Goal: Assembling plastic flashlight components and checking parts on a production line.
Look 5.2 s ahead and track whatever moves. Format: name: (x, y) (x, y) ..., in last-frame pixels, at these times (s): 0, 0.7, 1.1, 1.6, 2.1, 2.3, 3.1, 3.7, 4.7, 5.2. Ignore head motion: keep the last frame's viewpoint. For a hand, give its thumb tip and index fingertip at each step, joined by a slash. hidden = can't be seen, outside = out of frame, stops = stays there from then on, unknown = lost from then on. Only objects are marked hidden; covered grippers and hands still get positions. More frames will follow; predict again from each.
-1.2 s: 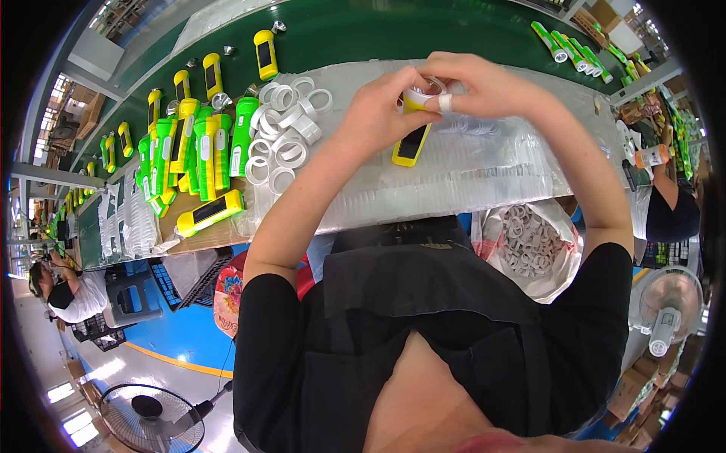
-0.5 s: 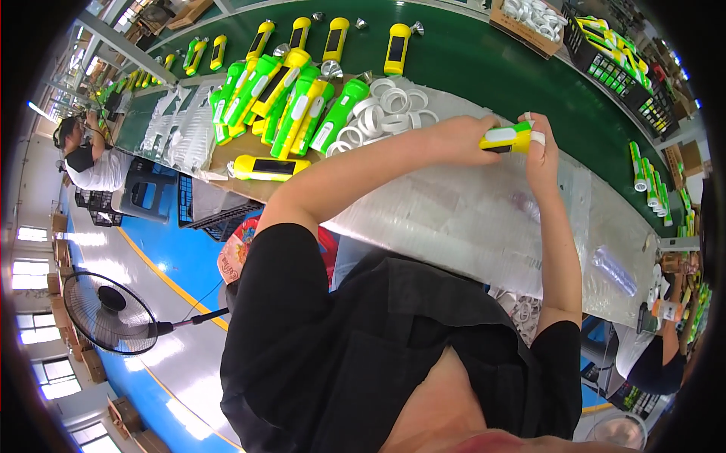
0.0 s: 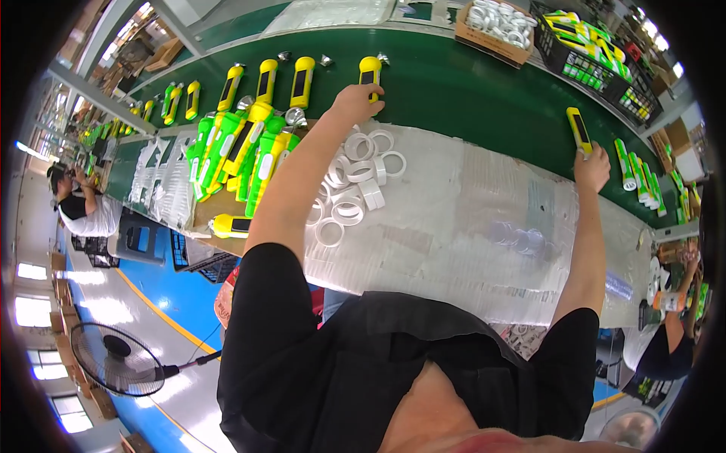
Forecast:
yellow and green flashlight: (580, 131) (612, 173) stops
yellow and green flashlight: (370, 78) (462, 298) (465, 314) (509, 314) (482, 311) (458, 299) (468, 241) (472, 252) (486, 263) (487, 267)
white plastic ring: hidden hidden hidden hidden hidden hidden (449, 148) (469, 190) (501, 216) (504, 213)
clear plastic lens: hidden hidden hidden (496, 224) (486, 252) (484, 239) (475, 188) (471, 190) (503, 213) (507, 210)
left hand: (384, 103)/(380, 90) (480, 215)/(494, 192) (471, 249)/(487, 243) (495, 235)/(504, 206) (473, 258)/(493, 237) (452, 248)/(476, 230) (437, 165)/(436, 153) (460, 219)/(474, 197) (494, 242)/(497, 214) (500, 234)/(502, 206)
right hand: (581, 144)/(597, 139) (456, 264)/(441, 237) (459, 259)/(450, 229) (537, 263)/(523, 244) (483, 257)/(471, 233) (461, 249)/(447, 223) (466, 192)/(465, 172) (475, 205)/(485, 166) (505, 238)/(510, 205) (495, 251)/(508, 199)

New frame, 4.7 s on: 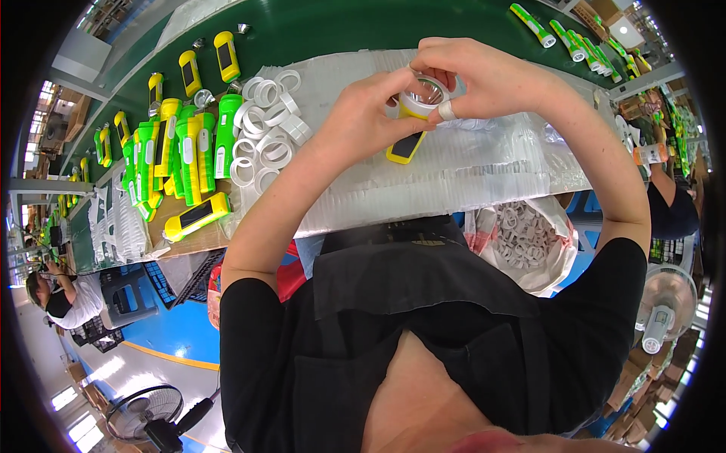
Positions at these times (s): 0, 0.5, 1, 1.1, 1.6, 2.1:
yellow and green flashlight: (413, 126) (414, 126) (421, 129) (433, 127) (385, 71) (509, 23)
white plastic ring: (424, 94) (424, 89) (444, 86) (488, 85) (429, 43) (528, 41)
clear plastic lens: (425, 91) (427, 84) (445, 82) hidden hidden hidden
left hand: (429, 123)/(419, 94) (433, 114)/(421, 85) (441, 129)/(432, 52) (448, 159)/(437, 66) (377, 100)/(354, 58) (204, 144)/(179, 129)
right hand: (438, 114)/(428, 80) (428, 122)/(422, 75) (446, 99)/(446, 70) (489, 102)/(476, 57) (428, 31)/(411, 29) (476, 19)/(478, 8)

